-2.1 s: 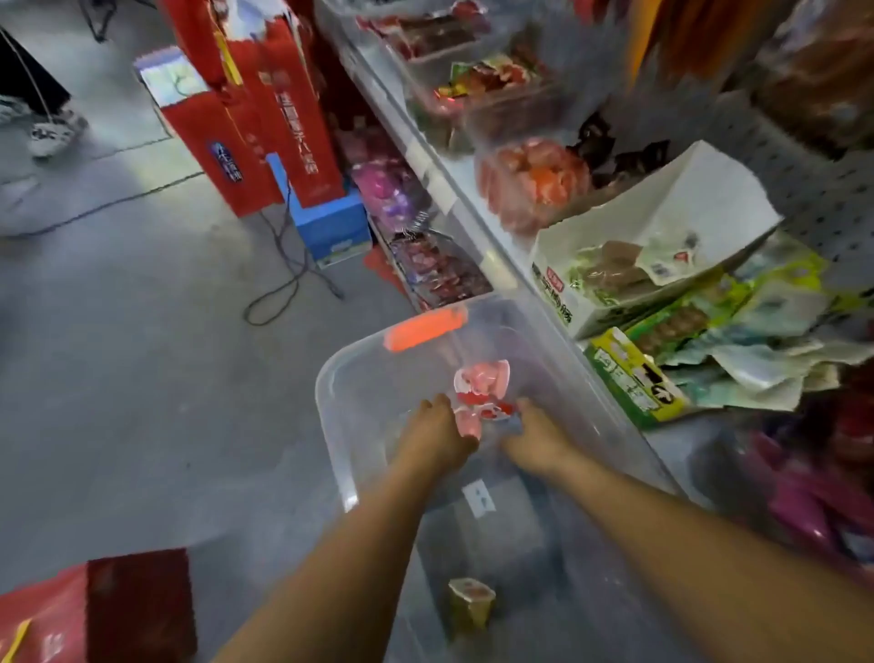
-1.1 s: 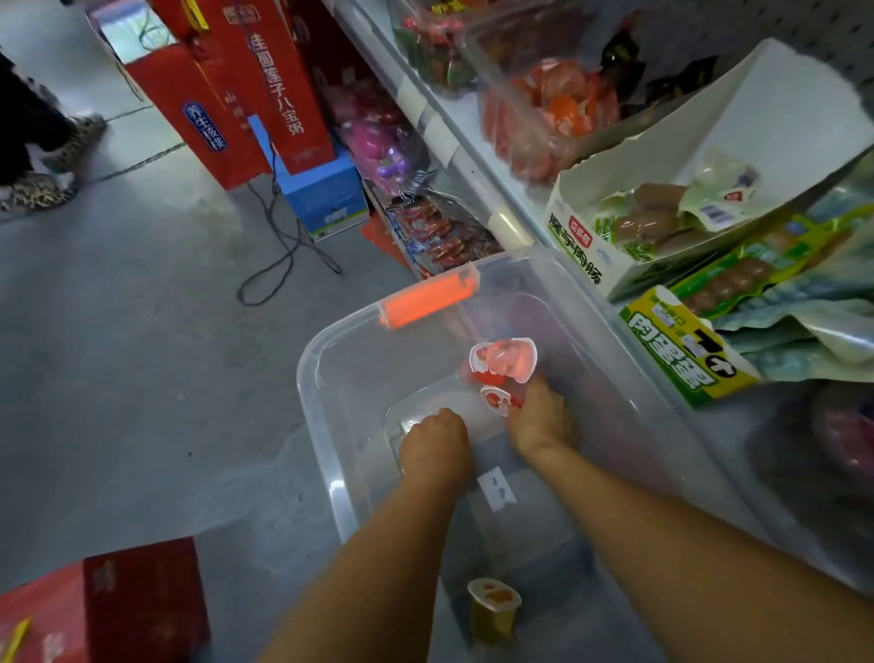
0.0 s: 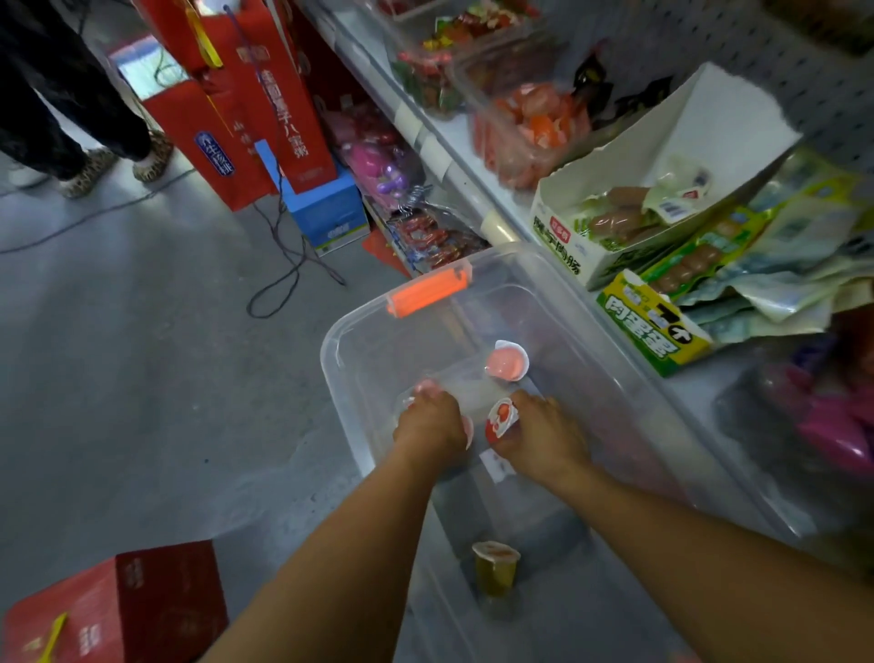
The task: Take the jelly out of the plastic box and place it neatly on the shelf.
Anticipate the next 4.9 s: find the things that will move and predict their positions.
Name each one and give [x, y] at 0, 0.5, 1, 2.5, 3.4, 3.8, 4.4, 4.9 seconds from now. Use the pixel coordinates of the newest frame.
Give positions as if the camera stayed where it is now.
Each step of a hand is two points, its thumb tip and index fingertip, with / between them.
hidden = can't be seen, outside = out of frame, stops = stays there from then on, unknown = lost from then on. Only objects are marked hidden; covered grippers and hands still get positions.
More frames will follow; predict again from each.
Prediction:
pink jelly cup: [501, 421] outside hidden hidden hidden hidden hidden hidden
pink jelly cup: [463, 432] outside hidden hidden hidden hidden hidden hidden
left hand: [470, 430]/[444, 394] outside unknown
right hand: [486, 422]/[504, 401] outside unknown

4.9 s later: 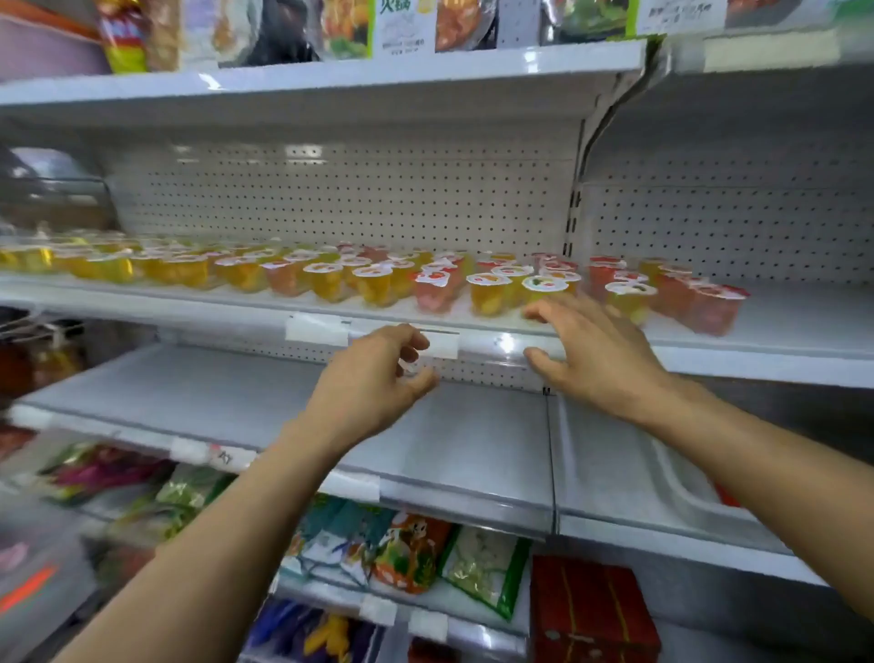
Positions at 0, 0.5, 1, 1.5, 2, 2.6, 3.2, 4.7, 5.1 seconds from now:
pink jelly cup: [3, 559] [3, 559] [3, 559] [3, 559] outside outside outside [620, 346] [771, 246]
pink jelly cup: hidden hidden hidden hidden hidden outside outside [559, 346] [693, 232]
left hand: [439, 371]/[428, 345] outside outside outside outside outside outside [571, 339]/[547, 343] [705, 237]/[673, 244]
right hand: [527, 345]/[522, 308] [71, 403]/[80, 379] outside outside outside outside outside [597, 333]/[615, 311] [757, 233]/[778, 220]

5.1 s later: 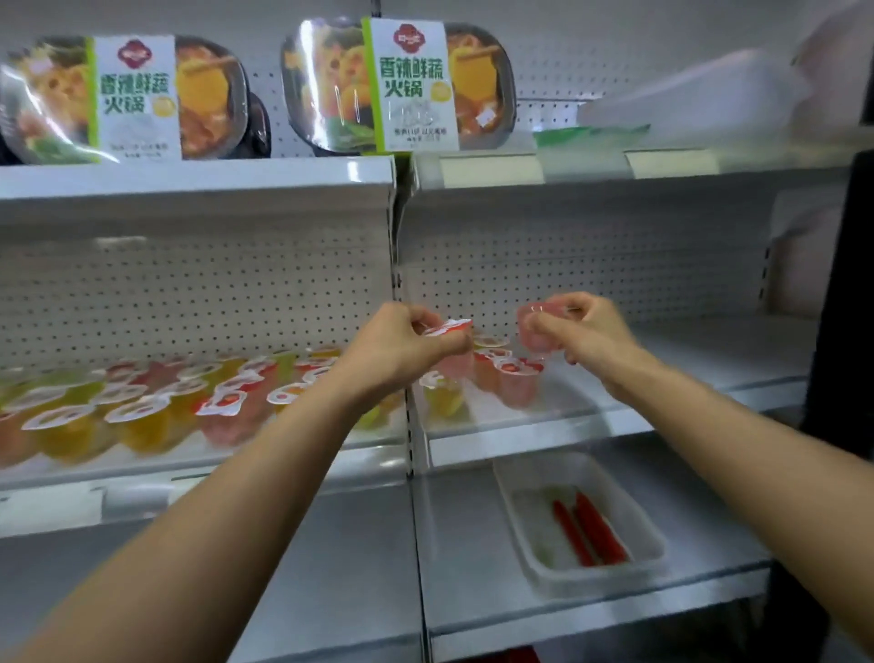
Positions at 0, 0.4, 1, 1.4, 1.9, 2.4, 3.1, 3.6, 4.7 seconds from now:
pink jelly cup: [541, 327] [553, 329] [532, 342] stops
pink jelly cup: [452, 346] [472, 316] [485, 308] [521, 307] [547, 348] [550, 356] hidden hidden hidden
left hand: [478, 336]/[458, 341] [493, 304]/[469, 299] [504, 300]/[476, 288] [538, 301]/[514, 295] [515, 316]/[498, 308] [494, 328]/[474, 322] [105, 531]/[68, 482] unknown
right hand: [525, 319]/[541, 303] [535, 329]/[552, 308] [519, 341]/[538, 313] [528, 327]/[512, 319] [541, 367]/[535, 349] [535, 361]/[541, 353] [215, 455]/[196, 413] outside outside

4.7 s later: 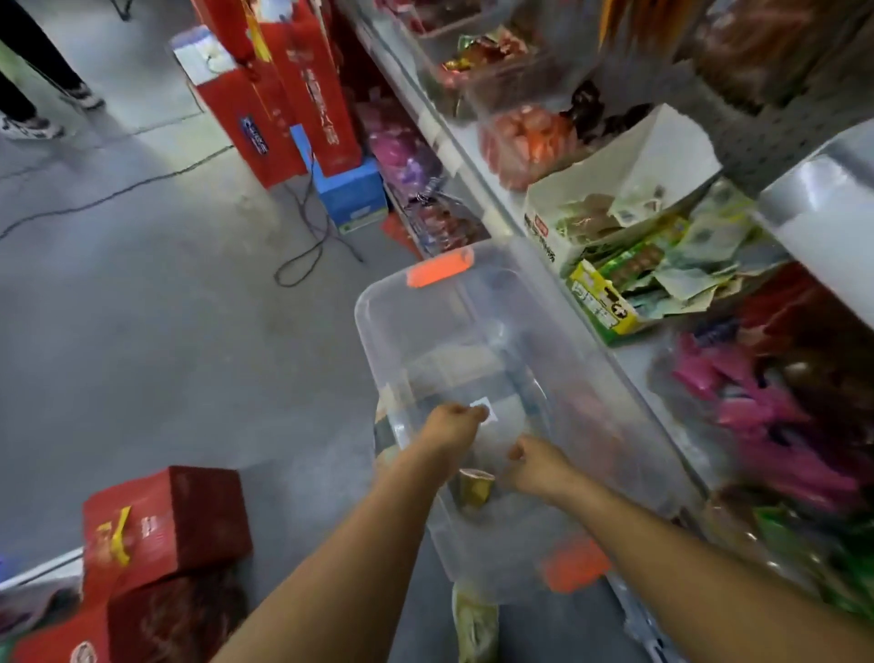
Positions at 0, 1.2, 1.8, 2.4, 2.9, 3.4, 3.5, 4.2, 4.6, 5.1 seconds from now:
yellow jelly cup: [475, 488] outside hidden hidden hidden hidden hidden hidden hidden hidden
left hand: [484, 415]/[486, 428] [588, 592]/[577, 518] unknown
right hand: [494, 475]/[507, 476] [614, 655]/[650, 605] unknown

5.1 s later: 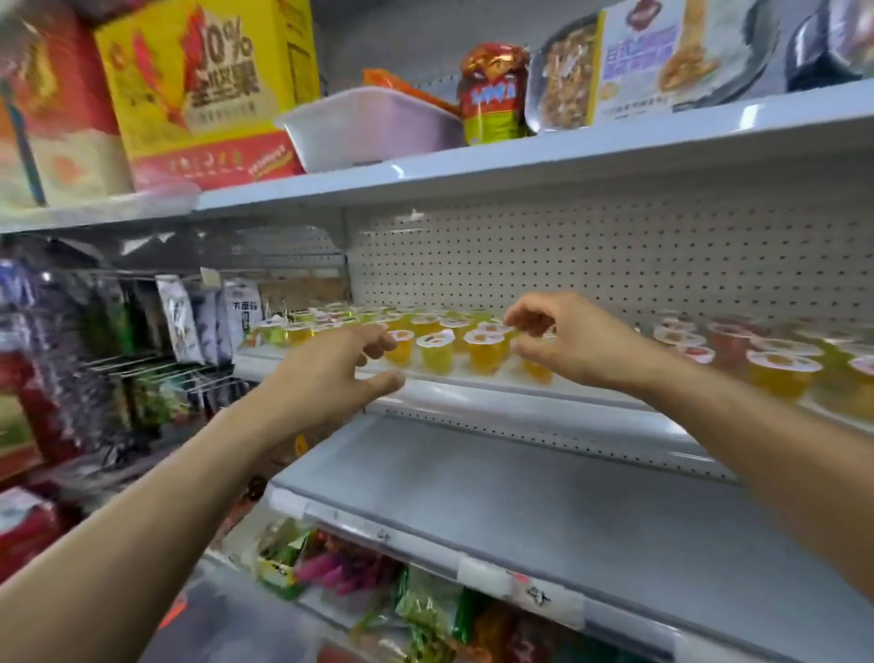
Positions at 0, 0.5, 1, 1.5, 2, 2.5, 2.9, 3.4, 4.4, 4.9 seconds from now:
left hand: [403, 375]/[398, 345] [285, 292]/[290, 288] [253, 290]/[259, 290] [293, 307]/[306, 295] [305, 322]/[315, 300] [319, 321]/[329, 308] [310, 316]/[315, 304] [309, 309]/[315, 308] [294, 327]/[306, 316] [274, 311]/[279, 303]
right hand: [510, 344]/[500, 329] [376, 292]/[375, 281] [316, 291]/[319, 284] [338, 289]/[333, 282] [341, 315]/[319, 306] [343, 315]/[330, 306] [335, 295]/[332, 289] [328, 309]/[331, 308] [301, 319]/[307, 312] [296, 311]/[298, 302]

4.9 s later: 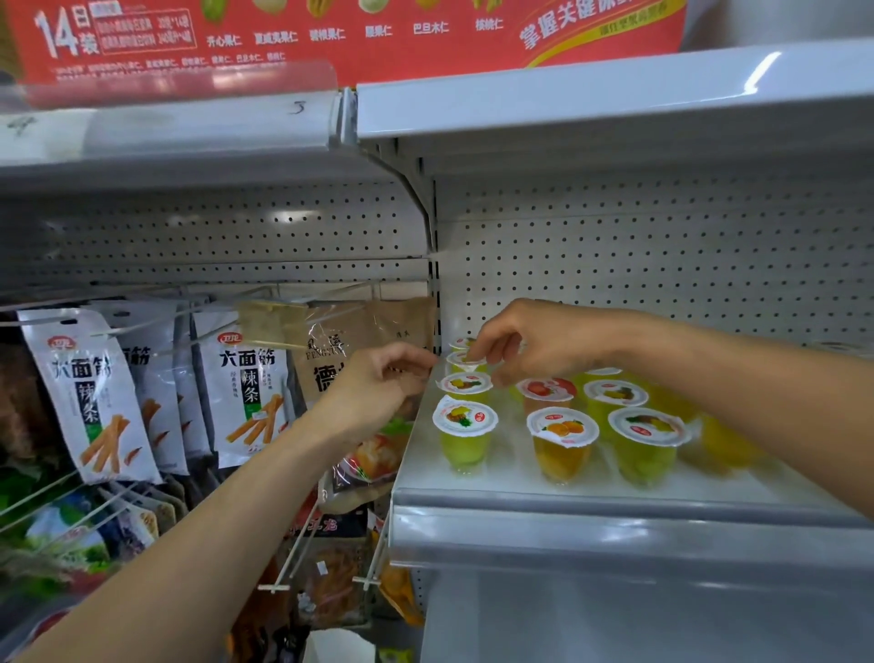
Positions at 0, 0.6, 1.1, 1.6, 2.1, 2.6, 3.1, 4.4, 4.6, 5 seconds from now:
red-lidded pink jelly cup: [546, 394] [546, 394] [546, 394] [546, 394] [546, 394] [546, 394] [546, 394] [538, 390] [529, 389] [529, 389]
left hand: [417, 383]/[439, 366] [483, 333]/[491, 322] [486, 353]/[484, 340] [486, 355]/[482, 350] [493, 365]/[481, 348] [486, 367]/[474, 346] [497, 355]/[489, 341] [504, 370]/[480, 377] [495, 442]/[474, 403] [488, 448]/[477, 410]
right hand: [490, 381]/[468, 359] [572, 330]/[544, 328] [549, 358]/[495, 346] [541, 362]/[494, 342] [507, 370]/[524, 358] [507, 371]/[542, 362] [512, 367]/[515, 362] [519, 398]/[528, 392] [535, 451]/[527, 413] [527, 441]/[540, 421]

